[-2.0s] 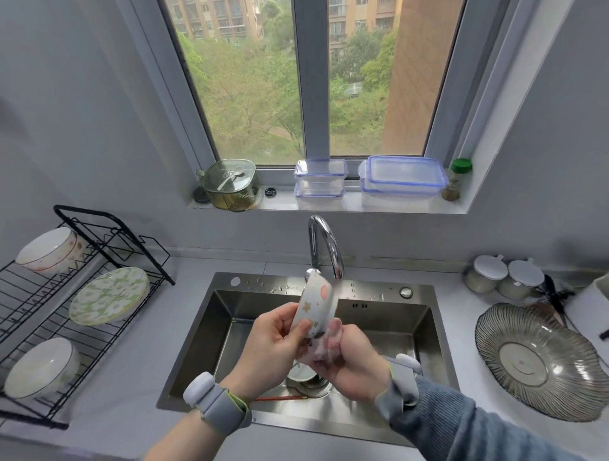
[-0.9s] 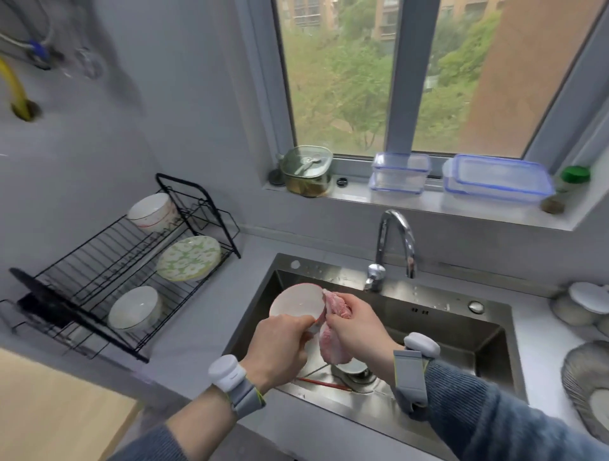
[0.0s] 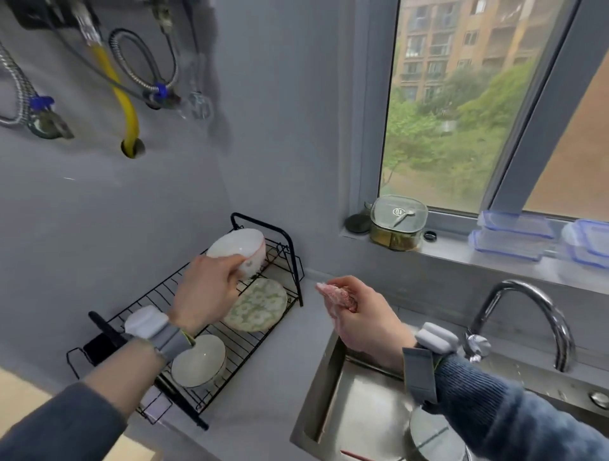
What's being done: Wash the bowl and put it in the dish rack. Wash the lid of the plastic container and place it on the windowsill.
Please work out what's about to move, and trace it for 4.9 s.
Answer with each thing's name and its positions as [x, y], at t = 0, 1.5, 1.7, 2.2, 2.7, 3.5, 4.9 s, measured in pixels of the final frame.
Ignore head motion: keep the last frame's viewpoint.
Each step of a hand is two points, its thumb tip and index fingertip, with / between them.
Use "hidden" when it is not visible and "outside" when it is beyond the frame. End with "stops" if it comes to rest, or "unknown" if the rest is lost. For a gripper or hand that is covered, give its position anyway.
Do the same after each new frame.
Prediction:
pink dishcloth: [337, 298] [421, 398] outside outside outside outside outside
left hand: [236, 276]/[247, 271] [270, 278]/[266, 260] [346, 359]/[345, 341] outside/[442, 460] outside outside [580, 454]/outside
right hand: [336, 301]/[327, 289] [424, 400]/[409, 369] [453, 454]/[451, 432] outside outside outside outside/[575, 446]

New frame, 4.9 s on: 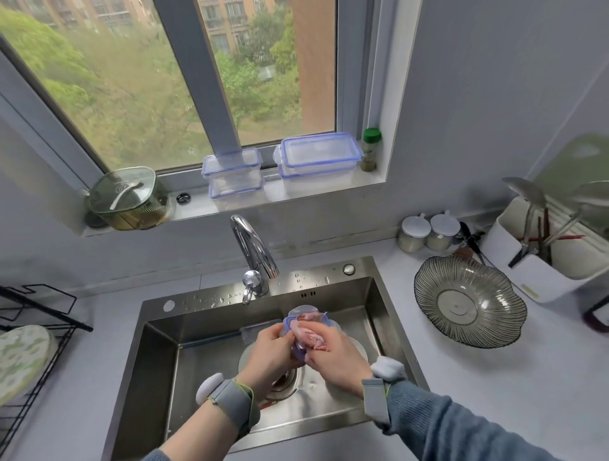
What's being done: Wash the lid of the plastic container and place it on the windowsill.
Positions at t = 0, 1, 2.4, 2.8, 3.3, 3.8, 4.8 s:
pink dishcloth: [308, 333] [332, 331] [317, 312] [293, 322] [332, 324] [301, 314] [277, 318]
small clear plastic lid with blue seal: [305, 333] [298, 328] [296, 337] [283, 335] [293, 338] [284, 341] [275, 336]
left hand: [296, 333]/[306, 334] [273, 324]/[285, 319] [277, 317]/[297, 326] [266, 315]/[289, 328] [275, 328]/[268, 311] [289, 306]/[312, 314] [263, 297]/[304, 311]
right hand: [310, 352]/[295, 328] [325, 326]/[321, 319] [316, 318]/[309, 312] [290, 339]/[281, 331] [321, 315]/[316, 312] [292, 313]/[287, 312] [281, 327]/[272, 323]

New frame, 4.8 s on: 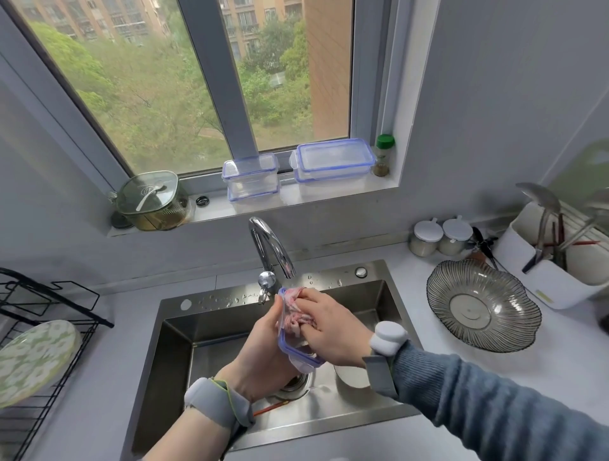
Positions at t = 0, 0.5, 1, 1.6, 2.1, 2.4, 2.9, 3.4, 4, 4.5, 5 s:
pink dishcloth: [296, 316] [306, 338] [291, 325] [291, 342] [292, 314] [279, 340] [301, 277] [309, 186] [333, 161] [324, 164] [322, 187]
small clear plastic lid with blue seal: [294, 333] [289, 323] [286, 325] [279, 321] [285, 332] [274, 318] [271, 290] [253, 136] [248, 118] [254, 152] [249, 163]
left hand: [283, 295]/[321, 310] [277, 289]/[313, 310] [274, 290]/[311, 312] [263, 287]/[296, 300] [273, 294]/[312, 307] [258, 287]/[292, 299] [272, 261]/[298, 265] [265, 146]/[258, 130] [261, 121]/[248, 116] [260, 169]/[261, 138] [271, 166]/[271, 139]
right hand: [300, 323]/[291, 320] [320, 347]/[307, 353] [298, 338]/[302, 341] [294, 352]/[308, 360] [298, 321]/[303, 325] [277, 353]/[284, 363] [303, 274]/[300, 288] [317, 184]/[301, 180] [338, 165]/[324, 168] [327, 167]/[317, 167] [325, 188]/[312, 188]

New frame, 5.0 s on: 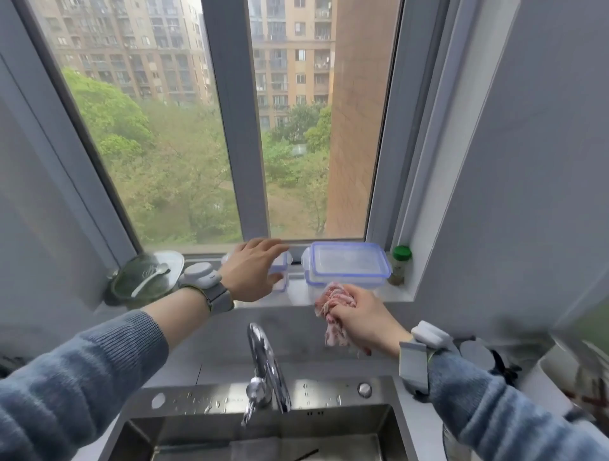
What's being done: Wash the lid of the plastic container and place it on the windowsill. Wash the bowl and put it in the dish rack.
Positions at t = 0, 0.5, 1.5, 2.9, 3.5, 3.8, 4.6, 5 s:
pink dishcloth: [335, 309] outside outside outside outside outside outside outside
left hand: [283, 270]/[287, 240] [320, 457]/[336, 438] outside outside outside outside outside outside/[215, 449]
right hand: [338, 311]/[324, 308] outside outside outside outside outside outside/[301, 458] outside/[295, 457]

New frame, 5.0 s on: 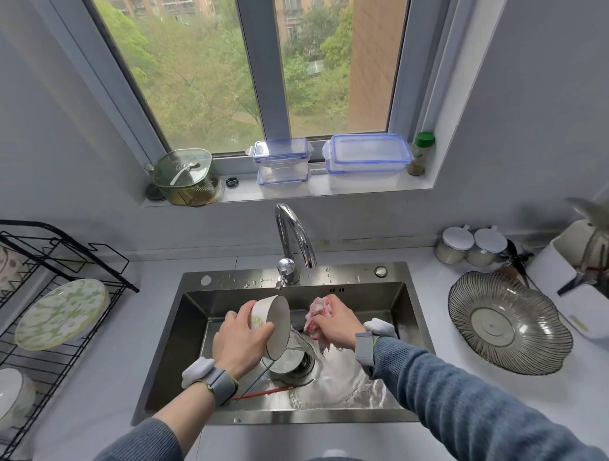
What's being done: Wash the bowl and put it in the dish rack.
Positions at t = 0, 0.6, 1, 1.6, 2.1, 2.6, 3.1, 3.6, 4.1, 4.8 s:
pink dishcloth: [318, 317] [313, 320] [303, 319] [312, 329] [293, 314] [337, 311] [343, 319] [331, 303] [317, 289] [332, 345]
white bowl with green floral print: [270, 326] [279, 313] [293, 329] [301, 321] [300, 314] [274, 306] [302, 320] [306, 323] [305, 329] [319, 306]
left hand: [269, 321]/[256, 301] [283, 324]/[268, 293] [289, 312]/[293, 312] [292, 305]/[290, 293] [282, 293]/[291, 305] [252, 314]/[259, 313] [289, 342]/[280, 325] [314, 339]/[310, 337] [310, 331]/[312, 321] [321, 321]/[324, 312]
right hand: [317, 316]/[320, 308] [302, 314]/[324, 306] [291, 314]/[307, 308] [306, 338]/[311, 323] [287, 327]/[290, 315] [332, 303]/[338, 299] [323, 309]/[332, 301] [316, 303]/[326, 296] [306, 285]/[301, 293] [326, 324]/[310, 313]

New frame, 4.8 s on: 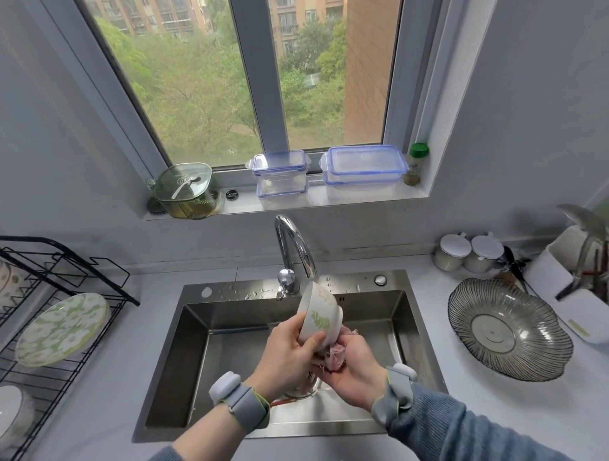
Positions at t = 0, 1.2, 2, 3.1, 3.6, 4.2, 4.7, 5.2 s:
pink dishcloth: [334, 355] [356, 315] [310, 329] [348, 318] [309, 322] [334, 332] [322, 350] [335, 329]
white bowl with green floral print: [320, 316] [331, 350] [327, 389] [317, 337] [305, 352] [306, 322] [307, 313] [312, 344]
left hand: [322, 331]/[324, 322] [333, 375]/[319, 367] [299, 358]/[304, 351] [318, 350]/[309, 319] [307, 356]/[310, 358] [305, 321]/[310, 317] [308, 316]/[310, 321] [312, 339]/[312, 342]
right hand: [328, 334]/[311, 324] [343, 324]/[334, 320] [314, 345]/[317, 333] [332, 313]/[327, 312] [304, 336]/[306, 342] [336, 311]/[309, 321] [321, 340]/[300, 342] [329, 327]/[325, 332]

